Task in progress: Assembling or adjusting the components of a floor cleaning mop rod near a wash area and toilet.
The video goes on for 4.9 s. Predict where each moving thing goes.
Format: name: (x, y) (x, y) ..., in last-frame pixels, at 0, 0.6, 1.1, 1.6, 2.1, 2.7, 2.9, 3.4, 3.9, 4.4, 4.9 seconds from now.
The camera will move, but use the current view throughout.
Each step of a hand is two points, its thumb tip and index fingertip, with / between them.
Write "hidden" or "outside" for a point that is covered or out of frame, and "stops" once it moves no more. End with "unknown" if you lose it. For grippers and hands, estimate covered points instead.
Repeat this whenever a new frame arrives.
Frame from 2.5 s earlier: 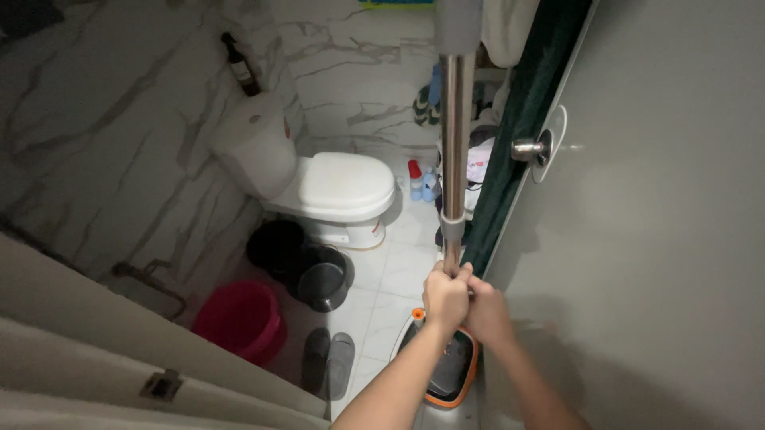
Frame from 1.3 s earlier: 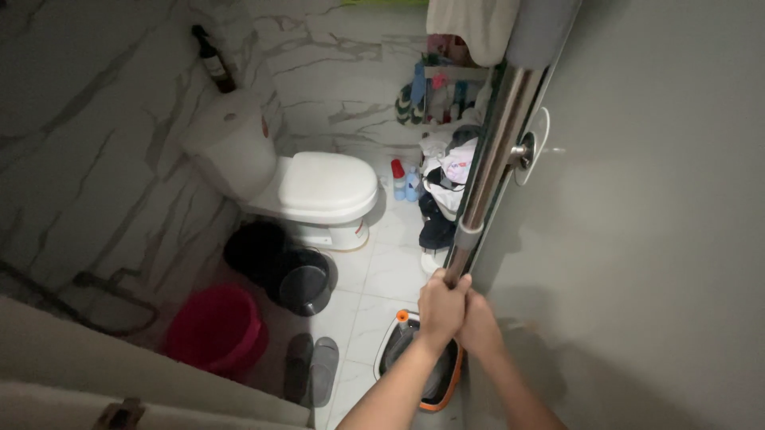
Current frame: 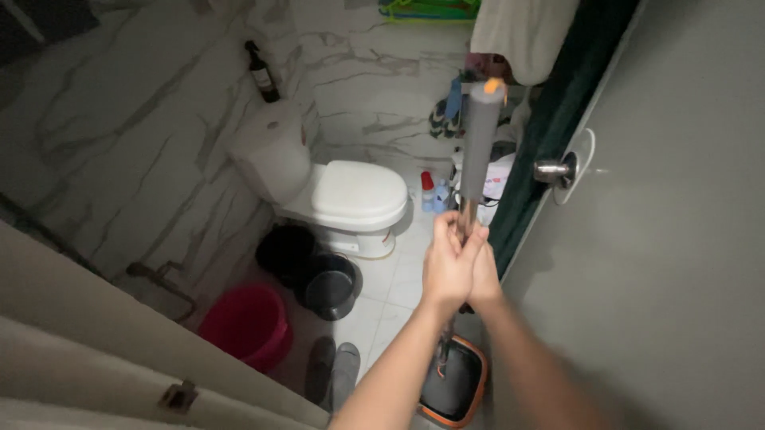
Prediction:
steel mop with gray grip and orange loop: (461, 245) (454, 221) (445, 210) (443, 258) (454, 178) (443, 254) (434, 241) (447, 199) (438, 259) (450, 181) (439, 254)
left hand: (483, 229)/(458, 216) (474, 196)/(459, 185) (461, 190)/(448, 185) (456, 255)/(452, 249) (471, 160)/(455, 147) (454, 253)/(446, 245) (447, 235)/(444, 229) (463, 188)/(453, 182) (449, 260)/(441, 252) (466, 167)/(454, 160) (450, 254)/(443, 249)
right hand: (445, 237)/(449, 238) (442, 229)/(442, 222) (434, 208)/(436, 204) (430, 269)/(435, 259) (455, 173)/(445, 182) (430, 266)/(432, 260) (435, 253)/(430, 247) (432, 213)/(439, 209) (421, 279)/(425, 269) (434, 200)/(443, 194) (426, 276)/(432, 271)

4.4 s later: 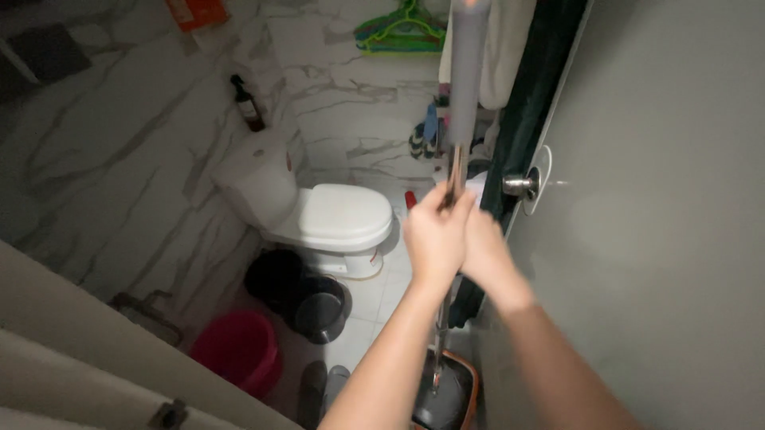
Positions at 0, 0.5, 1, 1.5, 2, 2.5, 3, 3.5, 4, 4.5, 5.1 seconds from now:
steel mop with gray grip and orange loop: (452, 205) (445, 280) (452, 193) (442, 265) (442, 275) (445, 208) (444, 223) (450, 266) (444, 279) (449, 245) (434, 305)
left hand: (469, 191)/(455, 184) (458, 281)/(449, 275) (473, 175)/(449, 162) (455, 265)/(440, 255) (458, 281)/(444, 267) (448, 284)/(435, 256) (450, 270)/(437, 248) (447, 302)/(429, 270) (435, 333)/(421, 297) (451, 311)/(434, 273) (429, 345)/(423, 312)
right hand: (436, 225)/(445, 218) (433, 304)/(438, 297) (436, 214)/(449, 204) (428, 280)/(439, 275) (432, 291)/(442, 286) (422, 198)/(447, 197) (425, 216)/(446, 223) (437, 264)/(448, 255) (433, 276)/(448, 271) (434, 237)/(452, 235) (425, 305)/(438, 296)

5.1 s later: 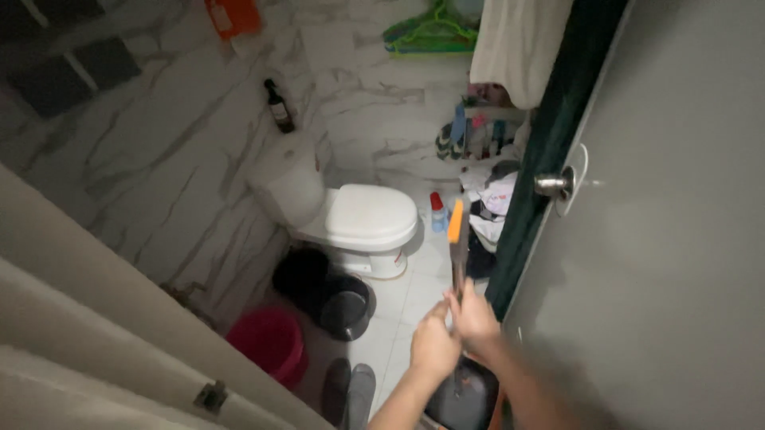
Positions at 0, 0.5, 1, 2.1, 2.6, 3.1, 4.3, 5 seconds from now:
steel mop with gray grip and orange loop: (458, 293) (488, 202) (488, 213) (475, 231) (473, 240) (469, 276) (478, 218) (481, 262)
left hand: (453, 329)/(448, 298) (491, 283)/(478, 248) (491, 275)/(479, 250) (476, 321)/(453, 281) (474, 317)/(462, 281) (465, 332)/(444, 296) (464, 323)/(443, 287) (462, 335)/(443, 297)
right hand: (449, 293)/(461, 286) (467, 190)/(478, 187) (468, 204)/(476, 210) (456, 221)/(466, 229) (452, 232)/(460, 242) (450, 266)/(459, 262) (459, 201)/(458, 206) (466, 254)/(464, 255)

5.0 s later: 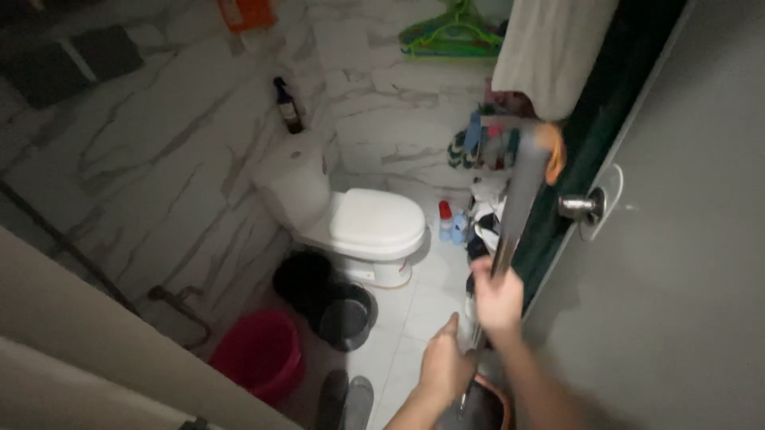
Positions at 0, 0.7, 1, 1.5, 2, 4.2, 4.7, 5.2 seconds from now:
steel mop with gray grip and orange loop: (496, 275) (485, 293) (507, 248) (503, 283) (468, 283) (481, 289) (468, 253) (470, 242)
orange-rimmed mop bucket: (473, 408) (473, 408) (473, 408) (473, 408) (473, 408) (493, 414) (474, 359) (458, 318)
left hand: (471, 353)/(452, 309) (466, 368)/(442, 340) (471, 362)/(458, 325) (502, 338)/(495, 318) (480, 334)/(469, 329) (489, 308)/(482, 301) (482, 252)/(476, 246) (484, 256)/(474, 263)
right hand: (479, 265)/(477, 266) (469, 282)/(467, 284) (489, 232)/(489, 241) (477, 276)/(478, 275) (495, 338)/(512, 315) outside (481, 400)/(481, 411) (496, 252)/(490, 242)

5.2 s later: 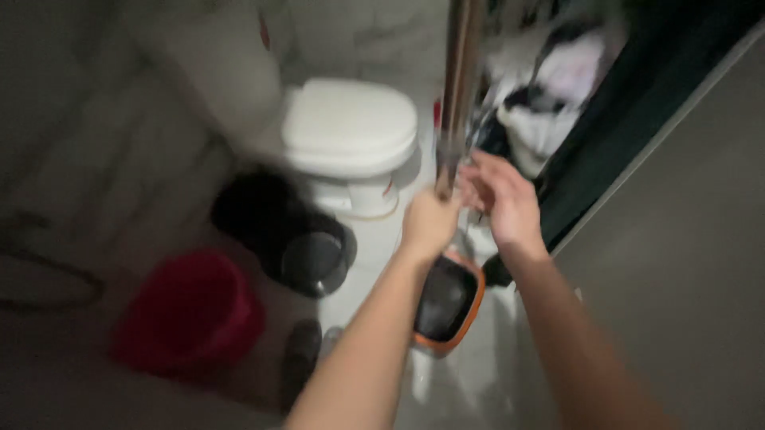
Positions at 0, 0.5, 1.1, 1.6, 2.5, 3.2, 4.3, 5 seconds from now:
steel mop with gray grip and orange loop: (447, 167) (411, 140) (406, 122) (398, 31) outside outside outside outside
orange-rimmed mop bucket: (440, 300) (440, 300) (401, 231) (402, 119) (435, 103) hidden hidden hidden
left hand: (469, 187)/(453, 199) (434, 182)/(426, 201) (423, 167)/(428, 162) (364, 53)/(363, 46) (436, 47)/(433, 59) outside outside outside
right hand: (486, 180)/(476, 166) outside outside outside/(362, 1) outside outside outside outside

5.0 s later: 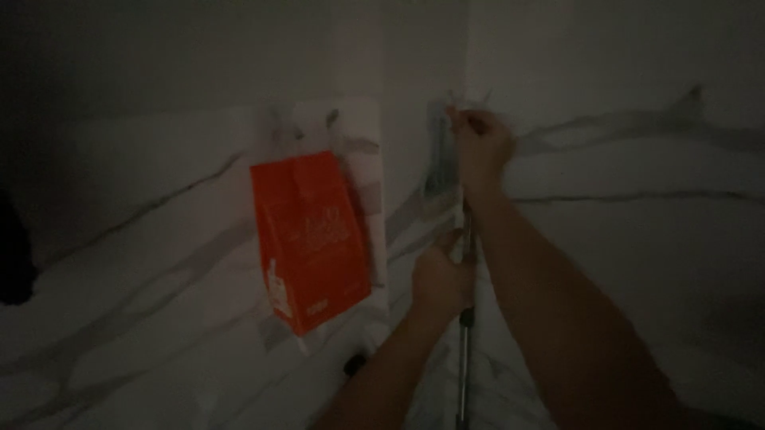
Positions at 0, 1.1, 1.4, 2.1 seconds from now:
steel mop with gray grip and orange loop: (466, 305) (450, 301) (447, 305) (452, 336)
left hand: (472, 252)/(459, 236) (440, 228)/(435, 208) (430, 234)/(427, 229) outside/(264, 391)
right hand: (455, 110)/(455, 117) (444, 152)/(454, 140) (439, 175)/(445, 167) (289, 423)/(291, 407)

